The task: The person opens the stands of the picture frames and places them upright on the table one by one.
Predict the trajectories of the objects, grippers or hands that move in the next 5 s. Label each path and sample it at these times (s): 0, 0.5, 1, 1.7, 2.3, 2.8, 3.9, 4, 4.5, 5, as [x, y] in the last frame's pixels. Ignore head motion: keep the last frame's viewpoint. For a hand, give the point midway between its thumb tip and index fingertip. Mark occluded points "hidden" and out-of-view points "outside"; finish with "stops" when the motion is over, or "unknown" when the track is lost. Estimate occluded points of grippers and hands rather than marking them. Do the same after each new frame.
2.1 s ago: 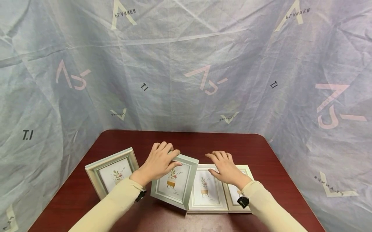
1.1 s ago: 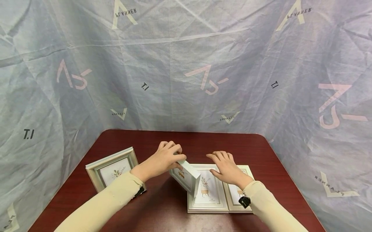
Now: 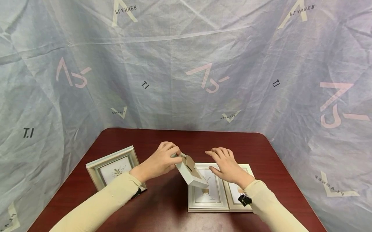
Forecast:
right hand: [208, 160] [205, 161] [201, 166] [196, 168] [198, 167] [199, 167] [202, 164] stops

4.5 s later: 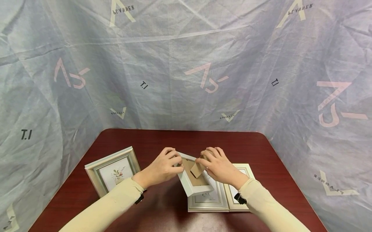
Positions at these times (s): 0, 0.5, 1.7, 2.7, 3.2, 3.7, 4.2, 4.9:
gray-green picture frame: [194, 174] [194, 174] [192, 173] [185, 172] [182, 172] [180, 170] [179, 167] [178, 163]
left hand: [179, 169] [181, 168] [181, 166] [183, 160] [182, 157] [181, 154] [179, 151] [179, 146]
right hand: [203, 164] [202, 166] [208, 162] [215, 159] [213, 161] [205, 169] [197, 169] [196, 164]

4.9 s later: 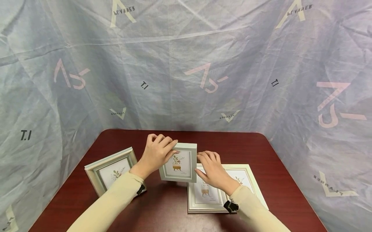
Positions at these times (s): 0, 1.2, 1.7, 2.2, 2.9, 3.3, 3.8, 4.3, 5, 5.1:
gray-green picture frame: [178, 162] [178, 145] stops
left hand: [179, 146] [179, 132] [180, 133] [181, 134] [179, 132] [179, 133] [179, 133] [178, 133] [180, 132] [182, 133]
right hand: [196, 164] [194, 145] [194, 146] [194, 148] [193, 147] [193, 147] [192, 148] [193, 150] [196, 151] [197, 151]

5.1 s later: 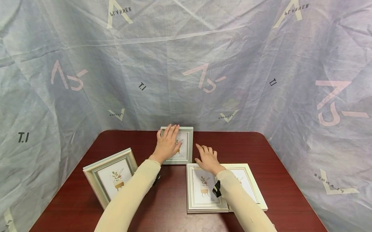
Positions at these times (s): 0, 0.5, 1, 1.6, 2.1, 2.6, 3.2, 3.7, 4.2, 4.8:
left hand: [180, 134] [187, 146] [190, 156] [188, 162] [188, 162] [185, 160] [183, 157] [182, 158] [184, 157] [186, 156]
right hand: [196, 152] [200, 157] [201, 163] [201, 168] [202, 167] [203, 165] [204, 161] stops

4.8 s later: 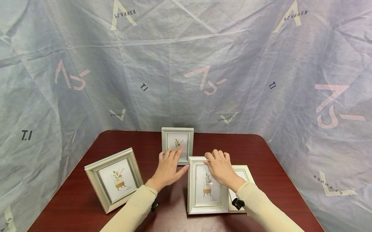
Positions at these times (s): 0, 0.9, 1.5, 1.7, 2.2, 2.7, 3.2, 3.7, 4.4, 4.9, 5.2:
white picture frame: [208, 185] [209, 181] [206, 171] [208, 168] [209, 164] [208, 162] [206, 162] [205, 163] [204, 164] stops
left hand: [187, 157] [185, 153] [185, 154] [184, 155] [187, 156] [188, 160] [190, 163] [193, 166] [193, 170] [192, 172] [190, 171]
right hand: [206, 160] [206, 159] [212, 158] [212, 156] [216, 155] [217, 157] [217, 159] [217, 161] stops

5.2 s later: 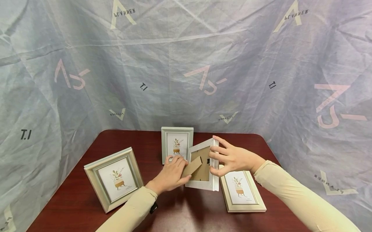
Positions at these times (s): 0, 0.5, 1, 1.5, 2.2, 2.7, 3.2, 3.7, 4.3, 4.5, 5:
left hand: [189, 171] [186, 170] [185, 169] [185, 166] [186, 163] [189, 166] [190, 167] [190, 163] [190, 159] stops
right hand: [215, 163] [215, 164] [214, 163] [213, 160] [209, 156] [210, 152] [211, 148] [212, 145] [210, 147] stops

